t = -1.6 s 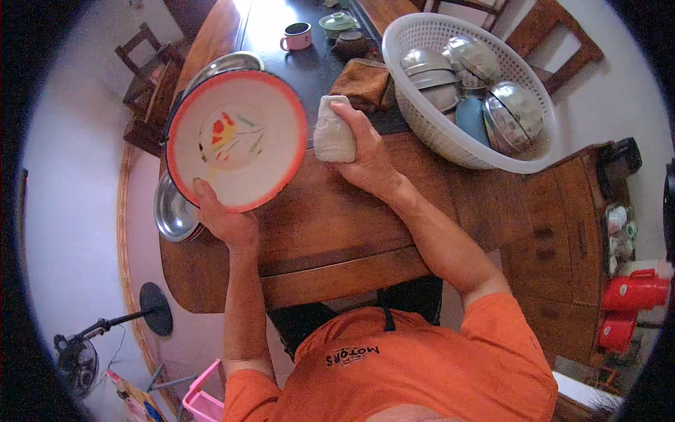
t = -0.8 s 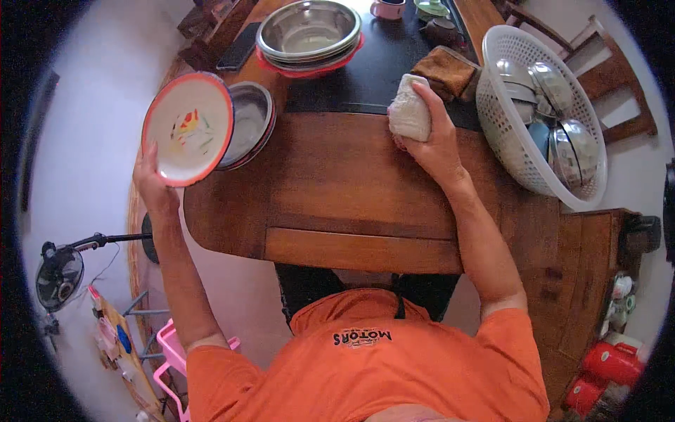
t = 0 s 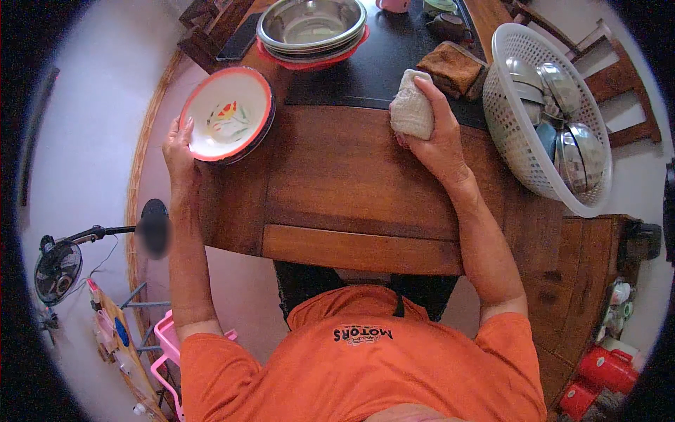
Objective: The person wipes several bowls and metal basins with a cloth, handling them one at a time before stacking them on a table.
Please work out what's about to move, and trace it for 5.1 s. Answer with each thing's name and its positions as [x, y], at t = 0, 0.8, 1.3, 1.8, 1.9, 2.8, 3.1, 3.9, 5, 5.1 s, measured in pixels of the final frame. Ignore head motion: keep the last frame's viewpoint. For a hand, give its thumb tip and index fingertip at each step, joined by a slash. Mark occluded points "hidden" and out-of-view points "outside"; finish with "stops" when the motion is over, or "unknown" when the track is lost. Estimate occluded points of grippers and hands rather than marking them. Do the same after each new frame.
white wiping cloth: [411, 105] [412, 104] [412, 104] [406, 103] [406, 103] [412, 100] [438, 92] [472, 112] [464, 102] [463, 102]
stainless steel basin: [311, 23] [311, 23] [317, 20] [319, 15] [320, 15] outside [418, 43] [433, 86] stops
left hand: [188, 119]/[193, 111] [254, 67]/[251, 44] [319, 49]/[306, 42] [313, 39]/[305, 39] [314, 37]/[305, 37] [342, 23]/[337, 14] [393, 75]/[384, 66] [437, 135]/[430, 130] [440, 156]/[445, 144] [437, 158]/[443, 146]
right hand: [401, 127]/[416, 79] [398, 125]/[427, 77] [397, 120]/[424, 78] [394, 123]/[421, 77] [394, 123]/[420, 77] [397, 120]/[426, 75] [410, 113]/[447, 74] [443, 125]/[476, 74] [445, 99]/[410, 97] [450, 101]/[423, 93]

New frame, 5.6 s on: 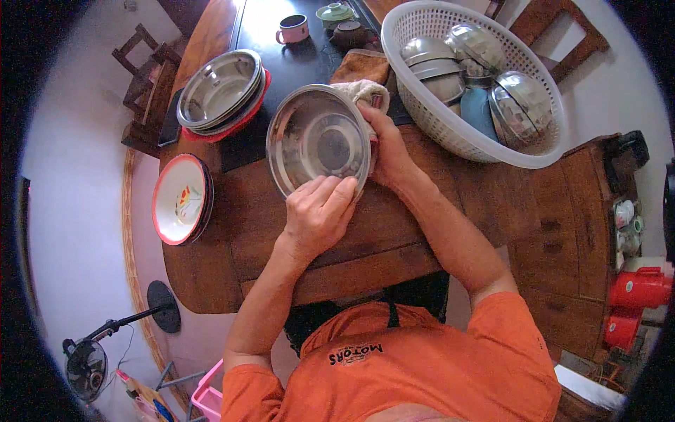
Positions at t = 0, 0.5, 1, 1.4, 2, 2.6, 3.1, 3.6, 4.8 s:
white wiping cloth: [365, 94] [367, 89] [371, 97] [385, 89] [367, 91] [340, 114] [318, 153] [335, 144] [358, 114]
stainless steel basin: [319, 140] [319, 144] [320, 148] [329, 131] [310, 155] [319, 193] [328, 207] [333, 202] [325, 166]
left hand: [352, 194]/[352, 181] [355, 192]/[353, 181] [348, 196]/[342, 187] [294, 166]/[244, 128] [251, 148]/[265, 130] [276, 156]/[296, 142] [294, 160]/[314, 149] [295, 171]/[313, 152] [302, 170]/[299, 140]
right hand: [362, 101]/[338, 108] [375, 93]/[342, 101] [363, 122]/[351, 110] [375, 110]/[358, 103] [364, 100]/[352, 99] [335, 140]/[332, 91] [325, 169]/[316, 118] [334, 158]/[344, 128] [348, 129]/[364, 95]

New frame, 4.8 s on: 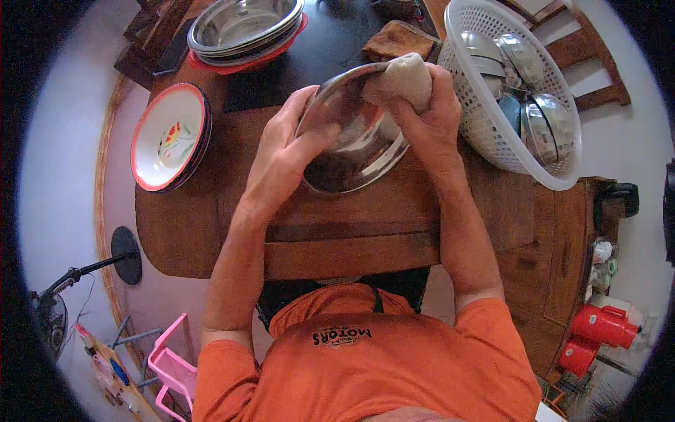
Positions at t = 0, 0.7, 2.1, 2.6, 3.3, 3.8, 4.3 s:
white wiping cloth: [403, 83] [389, 85] [386, 89] [382, 74] [377, 53] [374, 77] [366, 93]
stainless steel basin: [354, 129] [349, 81] [334, 82] [319, 69] [383, 141] [361, 127] [68, 160]
left hand: [334, 126]/[332, 93] [323, 108]/[293, 68] [287, 111]/[267, 69] [245, 93]/[247, 71] [329, 106]/[337, 95] [288, 95]/[310, 97] [100, 144]/[118, 107]
right hand: [386, 96]/[416, 66] [381, 87]/[384, 74] [378, 91]/[383, 79] [393, 91]/[372, 91] [399, 93]/[384, 87] [380, 77]/[360, 76] [382, 77]/[365, 79]

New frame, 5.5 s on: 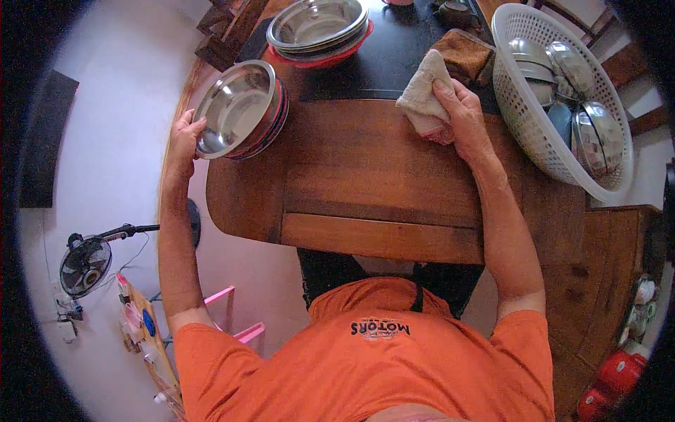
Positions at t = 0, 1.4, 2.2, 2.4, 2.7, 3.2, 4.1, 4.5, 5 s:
white wiping cloth: [424, 97] [423, 87] [419, 87] [416, 86] [420, 83] [441, 84] [449, 80] [430, 88] [443, 77]
stainless steel basin: [316, 22] [316, 22] [326, 16] [329, 16] [383, 15] [406, 84] [432, 121] [371, 84] [404, 127]
left hand: [202, 115]/[207, 111] [315, 39]/[304, 20] [317, 33]/[315, 25] [315, 27]/[313, 19] [367, 30]/[357, 22] [390, 97]/[390, 98] [412, 141]/[411, 134] [300, 66]/[325, 60] [355, 94]/[370, 87]
right hand: [437, 81]/[424, 83] [433, 80]/[427, 78] [429, 78]/[422, 79] [427, 77]/[420, 77] [436, 76]/[426, 76] [462, 75]/[444, 67] [456, 84]/[443, 65] [443, 80]/[419, 79] [454, 76]/[434, 63]

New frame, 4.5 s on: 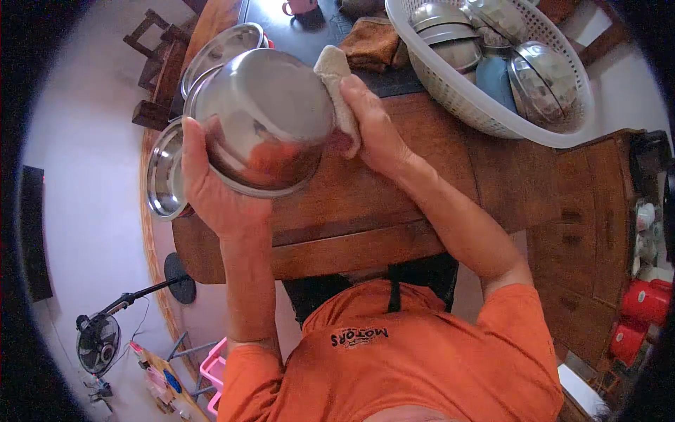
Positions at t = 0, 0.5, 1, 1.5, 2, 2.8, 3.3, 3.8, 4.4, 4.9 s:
white wiping cloth: [336, 93] [342, 77] [270, 179] [346, 61] [355, 91] [290, 192] [302, 146] [299, 91] [290, 113] [281, 151]
stainless steel basin: [262, 118] [302, 150] [261, 110] [278, 141] [292, 152] [282, 126] [302, 158] [309, 168] [311, 164] [308, 161]
left hand: [195, 127]/[216, 112] [246, 136]/[264, 120] [207, 126]/[249, 108] [195, 152]/[221, 125] [200, 141]/[234, 124] [217, 162]/[268, 126] [249, 162]/[281, 141] [258, 145]/[294, 119] [257, 143]/[291, 114] [255, 146]/[290, 121]
right hand: [345, 80]/[325, 86] [350, 73]/[332, 66] [287, 194]/[267, 160] [343, 86]/[342, 58] [344, 99]/[330, 90] [303, 196]/[282, 159] [290, 178]/[291, 117] [315, 114]/[305, 56] [319, 127]/[278, 92] [312, 153]/[285, 139]

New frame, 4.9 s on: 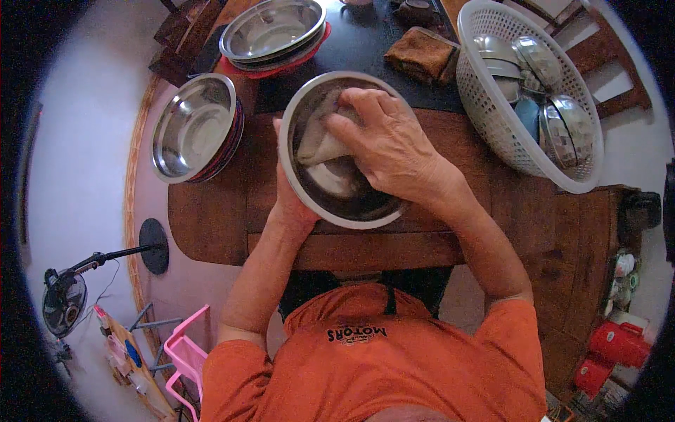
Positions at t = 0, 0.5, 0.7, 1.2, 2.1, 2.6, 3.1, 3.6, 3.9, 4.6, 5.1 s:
white wiping cloth: [325, 134] [330, 130] [322, 187] [344, 130] [330, 184] [376, 93] [354, 115] [357, 111] [343, 128] [350, 128] [353, 172]
stainless steel basin: [346, 151] [356, 150] [347, 146] [343, 137] [337, 142] [335, 144] [315, 130] [355, 143] [359, 147] [353, 145] [353, 142]
left hand: [292, 122]/[332, 106] [295, 131]/[322, 112] [298, 145]/[320, 126] [276, 128]/[320, 103] [283, 147]/[302, 124] [263, 135]/[296, 108] [246, 143]/[288, 109] [271, 143]/[337, 107] [289, 125]/[342, 108] [288, 117]/[343, 101] [262, 134]/[322, 112]
right hand: [356, 145]/[335, 123] [357, 145]/[341, 107] [348, 183]/[319, 169] [370, 140]/[347, 116] [351, 183]/[324, 162] [394, 111]/[385, 79] [373, 140]/[355, 104] [367, 137]/[369, 94] [356, 152]/[343, 100] [381, 139]/[353, 117] [382, 176]/[367, 161]

